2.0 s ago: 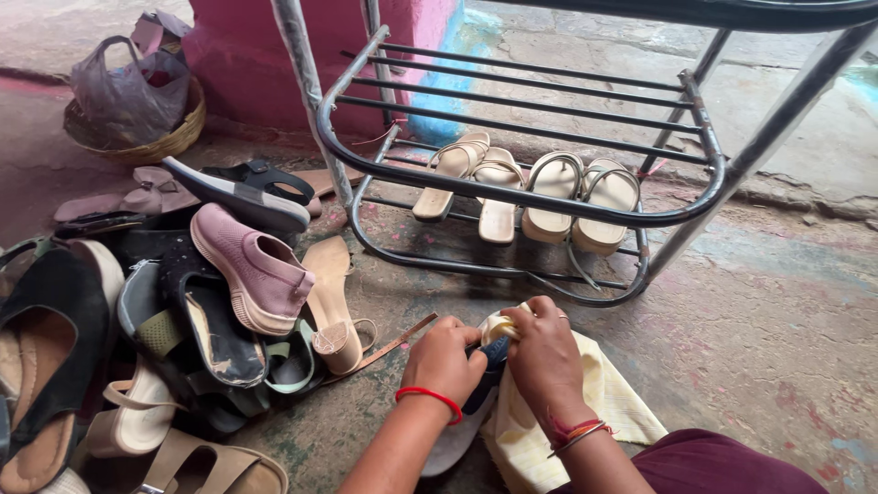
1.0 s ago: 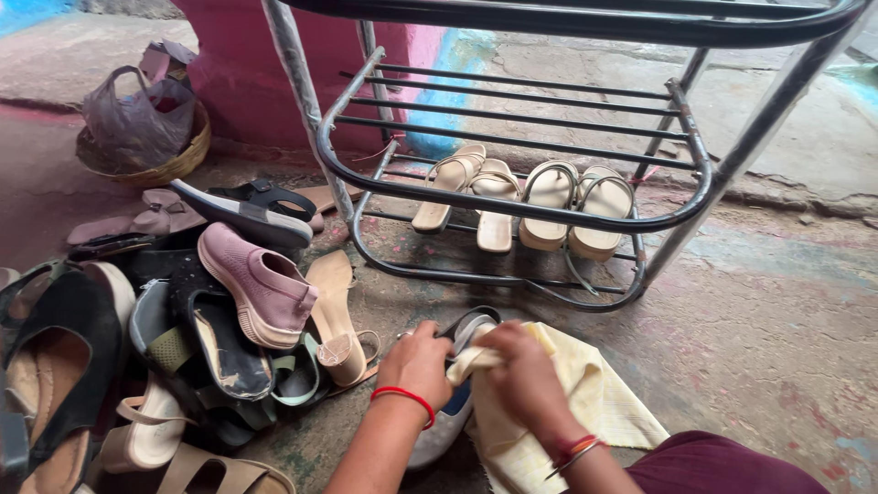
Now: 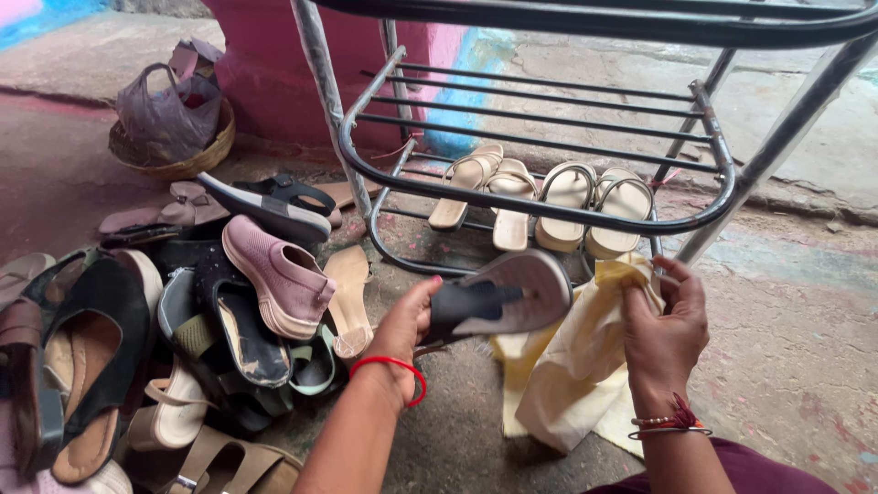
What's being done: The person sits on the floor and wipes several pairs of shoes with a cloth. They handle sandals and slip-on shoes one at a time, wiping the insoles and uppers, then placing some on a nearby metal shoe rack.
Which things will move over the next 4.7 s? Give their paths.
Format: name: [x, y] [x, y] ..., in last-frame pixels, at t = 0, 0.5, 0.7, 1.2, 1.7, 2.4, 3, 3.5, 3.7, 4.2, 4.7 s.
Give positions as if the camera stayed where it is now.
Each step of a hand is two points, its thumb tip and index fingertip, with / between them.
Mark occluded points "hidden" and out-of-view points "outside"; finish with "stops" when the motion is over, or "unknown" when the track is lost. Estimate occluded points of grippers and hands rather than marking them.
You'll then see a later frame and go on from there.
grey and navy thong sandal: [487, 299] [484, 324] [476, 343] [474, 344] [465, 341] [462, 355] [470, 350] [473, 348] [479, 347] [470, 368] [467, 366]
pale yellow cloth: [576, 357] [581, 377] [579, 388] [584, 391] [586, 392] [581, 390] [574, 387] [572, 385] [575, 395] stops
left hand: [435, 283]/[458, 298] [464, 290]/[488, 308] [459, 299]/[463, 334] [445, 299]/[459, 331] [447, 297]/[480, 321] [452, 366]/[449, 366] [439, 335]/[454, 337] [442, 330]/[457, 331] [449, 329]/[462, 333] [466, 334]/[457, 335] [462, 352]/[459, 337]
right hand: [628, 277]/[653, 261] [489, 340]/[487, 317] [515, 328]/[518, 315] [526, 334]/[526, 321] [515, 345]/[508, 329] [513, 344]/[509, 315] [458, 387]/[446, 365] [457, 404]/[447, 384] [474, 376]/[468, 357] [493, 357]/[493, 339] [491, 380]/[490, 382]

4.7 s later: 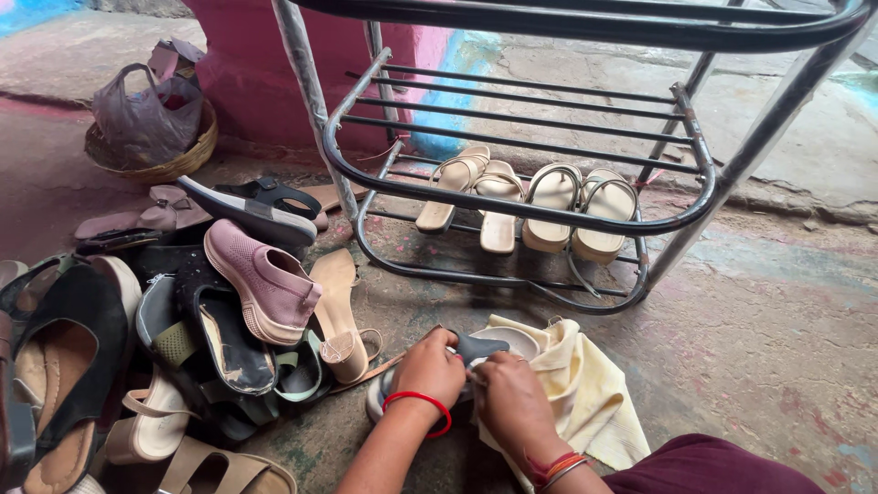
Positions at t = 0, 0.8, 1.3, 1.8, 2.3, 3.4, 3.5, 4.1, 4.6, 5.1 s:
grey and navy thong sandal: [461, 368] [476, 372] [479, 369] [462, 366] [461, 380] [421, 347] stops
pale yellow cloth: [569, 395] [574, 402] [568, 409] [564, 403] [575, 410] [559, 410] [558, 411] [547, 399] [537, 403] [535, 402]
left hand: [457, 353]/[454, 339] [458, 402]/[463, 389] [460, 392]/[465, 381] [437, 346]/[431, 337] [458, 350]/[449, 345] [448, 419]/[433, 347] [445, 418]/[434, 351] [409, 370]/[428, 340] [416, 368]/[433, 352] [417, 370]/[434, 353]
right hand: [485, 381]/[484, 384] [515, 360]/[506, 350] [557, 348]/[549, 341] [612, 348]/[612, 339] [493, 374]/[495, 348] [506, 349]/[516, 336] [498, 354]/[510, 339] [447, 408]/[456, 383] [432, 444]/[416, 439] [441, 448]/[423, 440]

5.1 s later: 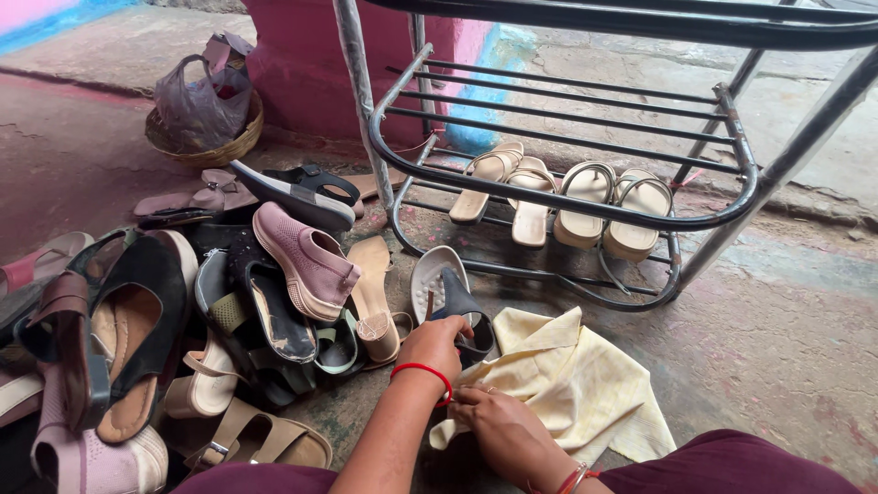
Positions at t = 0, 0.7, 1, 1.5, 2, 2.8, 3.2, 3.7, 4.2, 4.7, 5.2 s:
grey and navy thong sandal: [451, 321] [450, 323] [450, 323] [450, 321] [453, 321] [449, 326] [448, 329] [446, 326] [446, 323] [475, 338] [469, 344]
pale yellow cloth: [562, 384] [560, 388] [565, 386] [562, 386] [565, 386] [564, 392] [567, 393] [575, 384] [580, 382] stops
left hand: [450, 349]/[466, 334] [450, 352]/[465, 340] [457, 360]/[466, 340] [456, 361]/[464, 339] [452, 356]/[469, 338] [443, 359]/[465, 343] [445, 358]/[466, 350] [443, 361]/[463, 351] [456, 377]/[468, 366] [477, 385]/[482, 372] [464, 317]/[468, 319]
right hand: [471, 423]/[454, 415] [459, 421]/[446, 404] [449, 392]/[443, 371] [450, 396]/[445, 373] [476, 409]/[464, 373] [469, 427]/[458, 414] [462, 429]/[465, 430] [491, 406]/[484, 373] [493, 382]/[487, 346] [515, 366]/[513, 346] [516, 372]/[510, 356]

